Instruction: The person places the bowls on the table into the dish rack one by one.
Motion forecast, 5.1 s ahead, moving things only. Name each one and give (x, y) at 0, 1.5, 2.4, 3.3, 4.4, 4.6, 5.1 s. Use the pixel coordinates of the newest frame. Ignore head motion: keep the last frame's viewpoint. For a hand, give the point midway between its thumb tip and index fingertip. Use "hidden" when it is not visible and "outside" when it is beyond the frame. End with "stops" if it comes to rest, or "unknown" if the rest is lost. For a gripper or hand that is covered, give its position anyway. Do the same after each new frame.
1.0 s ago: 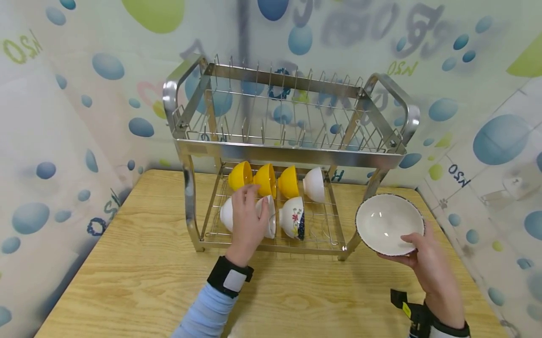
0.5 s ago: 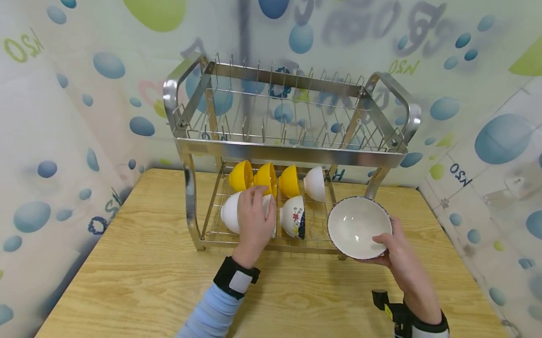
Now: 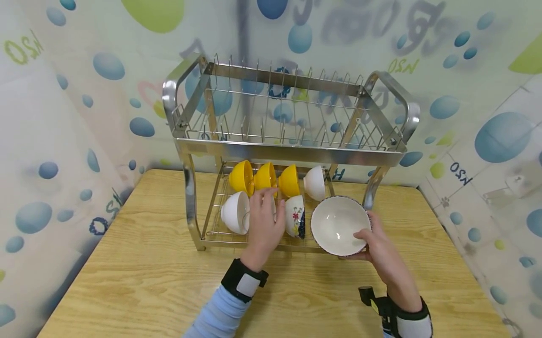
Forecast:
white floral bowl with dark patterned rim: (340, 226) (306, 225) (304, 227) (305, 226) (302, 219) stops
left hand: (277, 196) (283, 202) (286, 206) (287, 209) (281, 204) (281, 204) (279, 201)
right hand: (353, 220) (316, 217) (315, 213) (315, 211) (378, 209) (370, 214) (355, 220)

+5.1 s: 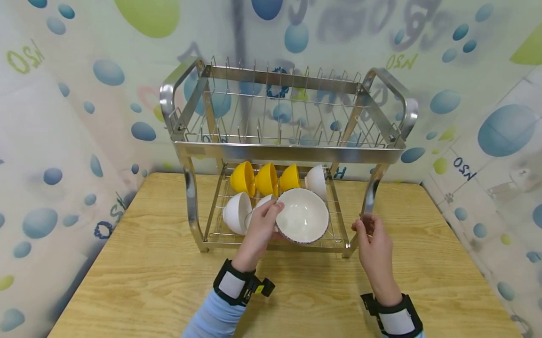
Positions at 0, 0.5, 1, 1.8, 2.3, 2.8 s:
white floral bowl with dark patterned rim: (302, 216) (309, 207) (325, 202) (331, 204) (332, 208) (330, 211)
left hand: (279, 201) (290, 192) (317, 191) (334, 197) (335, 202) (333, 205)

